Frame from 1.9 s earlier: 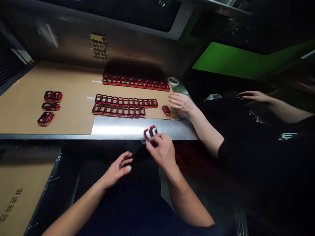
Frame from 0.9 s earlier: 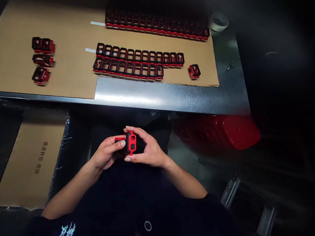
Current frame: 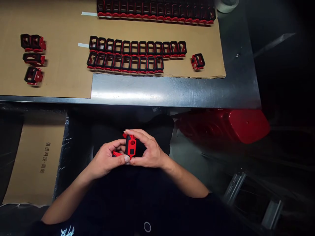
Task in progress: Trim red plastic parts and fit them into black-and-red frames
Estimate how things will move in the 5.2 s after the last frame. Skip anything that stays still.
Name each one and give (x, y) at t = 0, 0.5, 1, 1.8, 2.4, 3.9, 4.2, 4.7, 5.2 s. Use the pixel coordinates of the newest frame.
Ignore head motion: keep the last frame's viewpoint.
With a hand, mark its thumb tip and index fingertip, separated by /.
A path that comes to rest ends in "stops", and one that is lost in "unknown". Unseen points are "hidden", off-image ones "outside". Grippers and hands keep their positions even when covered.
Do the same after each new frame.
black-and-red plastic frame: (131, 146) (127, 147) (127, 147) (126, 147) (128, 147) (133, 147) (127, 151) (123, 158) (125, 161)
black-and-red plastic frame: (118, 153) (114, 154) (115, 153) (115, 153) (117, 155) (121, 152) (118, 154) (114, 160) (116, 165)
left hand: (130, 157)/(134, 145) (126, 157)/(127, 142) (122, 155)/(126, 140) (124, 155)/(123, 133) (127, 157)/(125, 132) (136, 159)/(120, 126) (129, 158)/(129, 135) (129, 166)/(118, 144) (127, 160)/(123, 151)
right hand: (125, 163)/(125, 132) (142, 141)/(134, 138) (131, 152)/(128, 151) (127, 162)/(124, 156) (128, 158)/(129, 158) (135, 146)/(129, 141) (130, 151)/(130, 143) (131, 156)/(120, 153) (128, 156)/(123, 157)

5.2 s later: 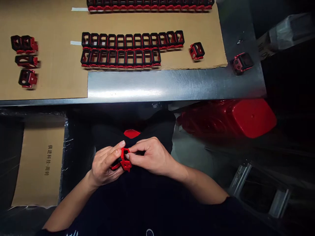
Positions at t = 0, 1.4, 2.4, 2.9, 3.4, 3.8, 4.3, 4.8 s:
black-and-red plastic frame: (125, 159) (123, 163) (121, 162) (120, 158) (120, 154) (122, 153) stops
black-and-red plastic frame: (116, 165) (113, 169) (110, 167) (109, 161) (111, 158) (112, 156) stops
left hand: (128, 159)/(122, 149) (128, 163)/(117, 149) (130, 167)/(116, 147) (130, 170)/(115, 141) (127, 169)/(117, 138) (131, 164)/(119, 136) (125, 156)/(119, 135) (128, 160)/(120, 137)
right hand: (128, 154)/(124, 156) (128, 158)/(121, 163) (126, 160)/(118, 159) (132, 146)/(126, 140) (128, 157)/(122, 156) (127, 155)/(122, 155) (127, 157)/(126, 148) (127, 155)/(127, 146)

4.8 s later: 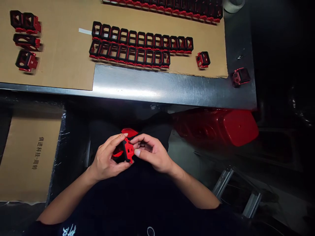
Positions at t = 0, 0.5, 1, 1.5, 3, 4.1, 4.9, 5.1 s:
black-and-red plastic frame: (128, 150) (130, 151) (132, 148) (132, 149) (103, 148) (30, 126) (66, 121) (68, 121)
black-and-red plastic frame: (118, 154) (120, 154) (122, 155) (117, 153) (97, 154) hidden hidden hidden
left hand: (131, 158)/(126, 134) (134, 159)/(127, 137) (127, 152)/(131, 138) (133, 159)/(123, 133) (105, 153)/(100, 136) (40, 128)/(29, 123) (69, 124)/(68, 118) (69, 125)/(71, 118)
right hand: (133, 152)/(132, 143) (128, 156)/(127, 151) (129, 159)/(131, 147) (137, 143)/(131, 141) (101, 139)/(103, 144) (107, 132)/(110, 130) (117, 133)/(122, 132) (116, 132)/(121, 132)

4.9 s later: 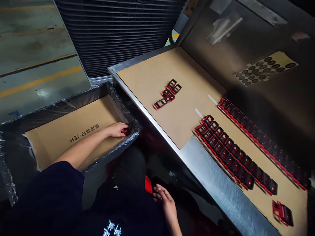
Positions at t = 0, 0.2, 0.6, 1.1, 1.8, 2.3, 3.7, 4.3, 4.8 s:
left hand: (127, 135)/(129, 130) (125, 135)/(130, 131) (126, 134)/(127, 129) (130, 133)/(130, 130) (223, 229)/(214, 213) outside/(217, 233) outside/(209, 224) outside/(217, 234) outside
right hand: (159, 187)/(157, 185) (157, 184)/(155, 183) (155, 186)/(154, 185) (157, 191)/(155, 190) outside/(214, 210) outside outside outside outside

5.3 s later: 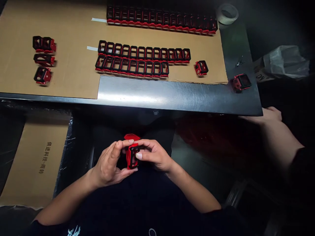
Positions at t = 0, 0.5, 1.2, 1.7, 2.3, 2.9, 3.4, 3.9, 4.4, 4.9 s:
black-and-red plastic frame: (132, 156) (131, 148) (125, 155) (128, 160) (129, 162) (129, 163) (128, 162) (127, 162) (128, 159) (126, 155)
left hand: (134, 166)/(120, 144) (132, 158)/(120, 129) (130, 165)/(120, 142) (132, 161)/(126, 153) (131, 162)/(126, 157) (131, 164)/(130, 162) (130, 163)/(127, 158) (132, 166)/(125, 155) (132, 169)/(123, 144) (132, 169)/(123, 140)
right hand: (135, 155)/(129, 147) (136, 146)/(130, 142) (135, 155)/(130, 148) (131, 156)/(128, 155) (132, 158)/(128, 158) (132, 159)/(129, 159) (129, 158)/(128, 159) (129, 157)/(131, 161) (136, 154)/(131, 152) (132, 159)/(127, 159)

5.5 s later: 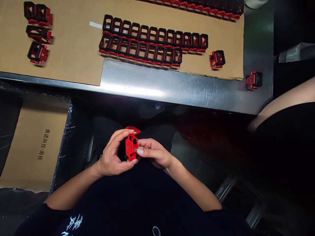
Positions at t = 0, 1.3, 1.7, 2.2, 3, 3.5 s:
black-and-red plastic frame: (131, 147) (138, 149) (138, 152) (137, 152) (131, 146) (63, 123)
left hand: (135, 158)/(130, 131) (133, 153)/(130, 143) (136, 160)/(134, 138) (139, 164)/(131, 131) (132, 155)/(130, 128) (75, 123)/(61, 114)
right hand: (137, 151)/(131, 152) (132, 157)/(139, 153) (140, 157)/(138, 149) (142, 152)/(131, 147) (135, 145)/(131, 143) (124, 135)/(124, 138)

